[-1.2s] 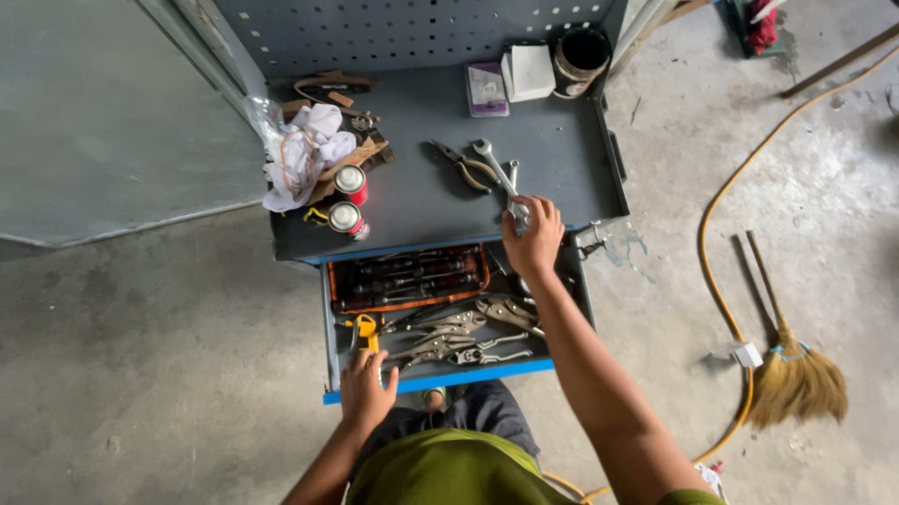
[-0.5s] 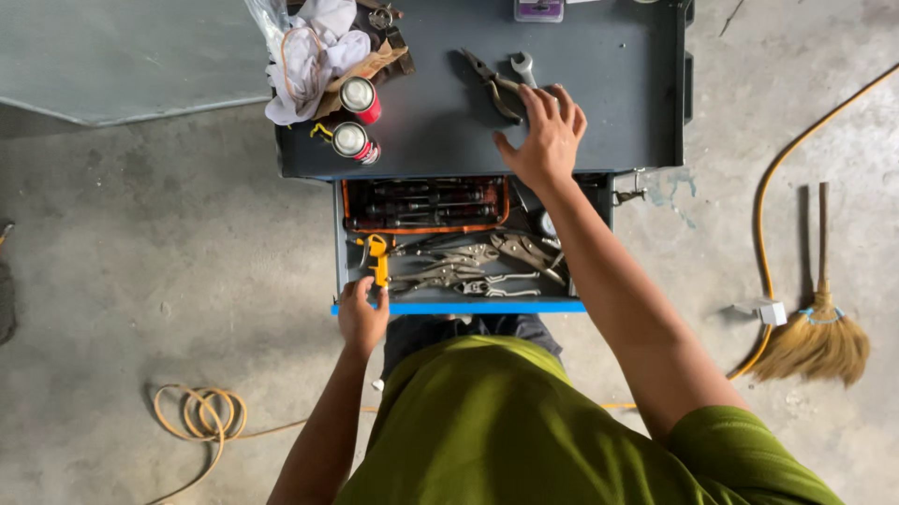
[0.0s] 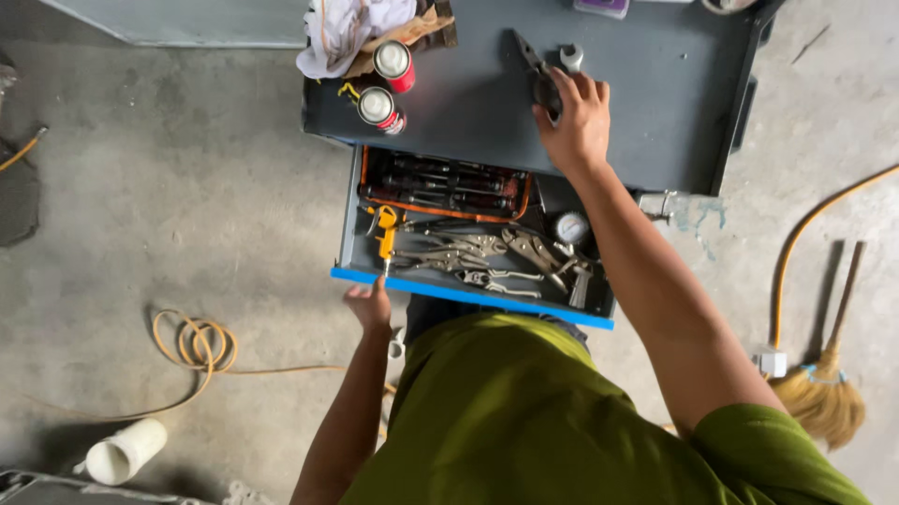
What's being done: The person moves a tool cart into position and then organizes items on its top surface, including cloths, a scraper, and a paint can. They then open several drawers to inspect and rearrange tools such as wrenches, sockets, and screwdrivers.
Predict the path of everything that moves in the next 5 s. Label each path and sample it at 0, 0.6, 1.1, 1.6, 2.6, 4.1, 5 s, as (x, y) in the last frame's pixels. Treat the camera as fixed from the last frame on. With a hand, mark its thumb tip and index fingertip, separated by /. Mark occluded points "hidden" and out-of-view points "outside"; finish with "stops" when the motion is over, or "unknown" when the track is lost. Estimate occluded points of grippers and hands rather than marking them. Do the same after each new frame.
long-nose pliers: (541, 80) (660, 62) (614, 191) (698, 152) (641, 328) (659, 121) (690, 144)
blue-fronted drawer of locking pliers and screwdrivers: (478, 236) (486, 195) (469, 165) (490, 149) stops
blue-fronted drawer of cloth and wrenches: hidden hidden (466, 179) (469, 175) (481, 224) (489, 226) (489, 226)
left hand: (390, 272)/(361, 273) (357, 195)/(409, 198) (365, 143)/(418, 139) (386, 160)/(430, 157) (400, 262)/(432, 269) (459, 298)/(461, 293) (420, 219)/(415, 214)
right hand: (541, 107)/(558, 66) (699, 120)/(683, 82) (640, 181)/(637, 203) (730, 150)/(691, 141) (658, 305)/(633, 293) (643, 151)/(658, 119) (528, 256)/(531, 236)

